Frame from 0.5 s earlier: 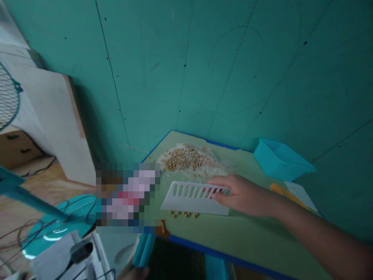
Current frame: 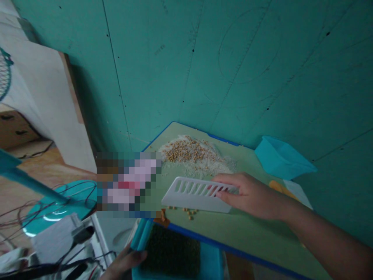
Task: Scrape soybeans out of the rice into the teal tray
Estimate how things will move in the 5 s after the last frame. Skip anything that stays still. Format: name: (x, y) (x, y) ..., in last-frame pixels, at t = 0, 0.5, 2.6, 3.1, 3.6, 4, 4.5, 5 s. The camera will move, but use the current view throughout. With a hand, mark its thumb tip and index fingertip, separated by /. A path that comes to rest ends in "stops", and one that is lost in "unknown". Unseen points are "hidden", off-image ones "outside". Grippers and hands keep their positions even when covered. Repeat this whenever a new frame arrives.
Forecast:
white slotted scraper: (198, 194) (203, 199) (207, 204) (207, 208) (213, 210) (230, 185) (239, 193) (230, 212)
teal tray with green beans: (176, 253) (177, 256) (187, 262) (182, 264) (180, 262) (179, 262) (179, 267) (180, 266)
small bunch of soybeans: (186, 211) (186, 213) (190, 227) (176, 222) hidden hidden hidden hidden
single soybean: hidden hidden hidden hidden hidden (200, 209) (200, 209) (194, 232)
left hand: (147, 248)/(143, 245) (144, 246)/(152, 231) (156, 249)/(163, 224) (148, 250)/(151, 222) (148, 247)/(154, 224) (147, 248)/(154, 225) (144, 249)/(148, 224) (147, 251)/(151, 226)
right hand: (217, 196)/(207, 197) (223, 200)/(212, 199) (218, 197)/(214, 189) (218, 199)/(215, 193) (224, 203)/(217, 197) (240, 180)/(234, 172) (249, 187)/(240, 179) (241, 204)/(234, 201)

